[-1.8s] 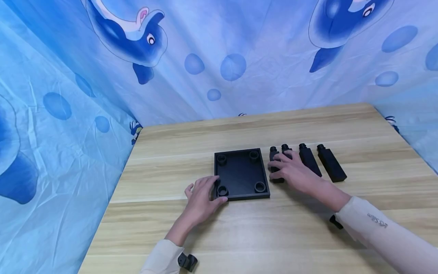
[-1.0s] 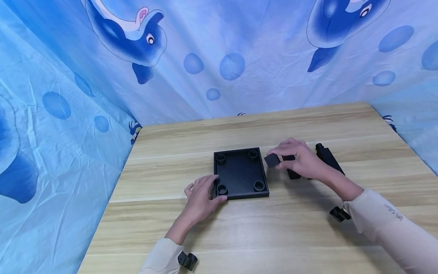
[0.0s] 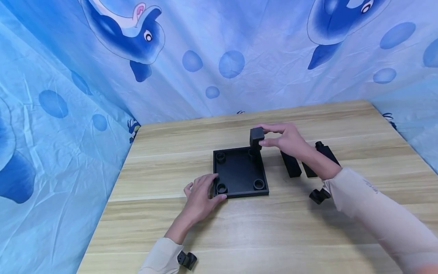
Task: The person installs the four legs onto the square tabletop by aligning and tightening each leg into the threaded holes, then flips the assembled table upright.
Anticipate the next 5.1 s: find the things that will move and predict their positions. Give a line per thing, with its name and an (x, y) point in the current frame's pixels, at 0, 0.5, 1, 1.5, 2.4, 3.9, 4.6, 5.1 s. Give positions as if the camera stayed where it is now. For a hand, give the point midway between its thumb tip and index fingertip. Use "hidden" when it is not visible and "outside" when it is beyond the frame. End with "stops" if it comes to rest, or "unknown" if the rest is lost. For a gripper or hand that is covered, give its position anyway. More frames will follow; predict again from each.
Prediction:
black square table leg: (256, 141) (227, 142) (219, 147) stops
right hand: (254, 134) (223, 135) (213, 139) (211, 135) (207, 141) stops

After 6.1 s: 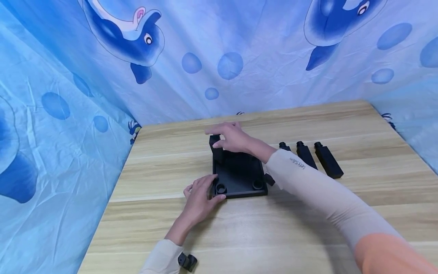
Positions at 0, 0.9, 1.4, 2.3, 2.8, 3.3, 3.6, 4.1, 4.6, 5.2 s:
black square table leg: (285, 148) (285, 148) (285, 148) (285, 148) (285, 148) (287, 159) (287, 159) (289, 159) (283, 163) (278, 151)
right hand: (204, 140) (211, 136) (228, 138) (264, 149) (286, 162) (290, 171) (290, 171) (290, 170) (278, 166) (276, 143)

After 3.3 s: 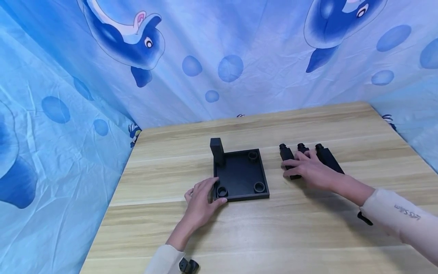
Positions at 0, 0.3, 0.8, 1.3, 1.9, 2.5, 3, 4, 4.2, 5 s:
black square table leg: (289, 161) (289, 161) (290, 161) (284, 164) (279, 153) (271, 149) (265, 148) (254, 145) stops
right hand: (291, 174) (292, 173) (291, 172) (279, 168) (277, 145) (268, 141) (263, 139) (251, 136) (249, 135) (246, 140)

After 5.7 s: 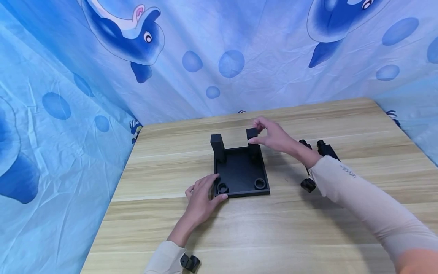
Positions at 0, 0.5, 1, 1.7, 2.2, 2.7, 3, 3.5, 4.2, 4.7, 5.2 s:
right hand: (248, 136) (247, 134) (248, 137) (247, 137) (248, 134) (248, 138) (248, 134) (249, 137) (247, 135) (246, 133) (265, 138)

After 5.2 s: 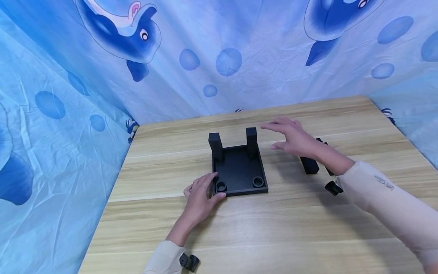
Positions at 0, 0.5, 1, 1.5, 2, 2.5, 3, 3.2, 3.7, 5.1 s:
black square table leg: (309, 164) (309, 164) (309, 164) (306, 156) (306, 155) (301, 158) (297, 149) (296, 150) (286, 154) (264, 167)
right hand: (263, 137) (276, 147) (295, 154) (309, 164) (307, 167) (298, 162) (297, 143) (296, 143) (286, 147) (263, 158)

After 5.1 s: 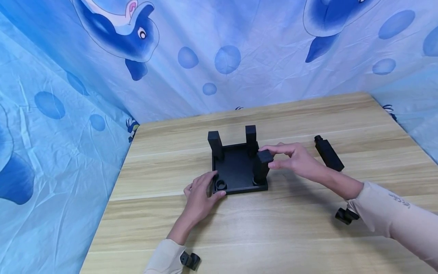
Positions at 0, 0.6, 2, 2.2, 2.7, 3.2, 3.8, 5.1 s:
right hand: (262, 156) (259, 160) (252, 166) (255, 167) (253, 164) (254, 168) (255, 165) (256, 170)

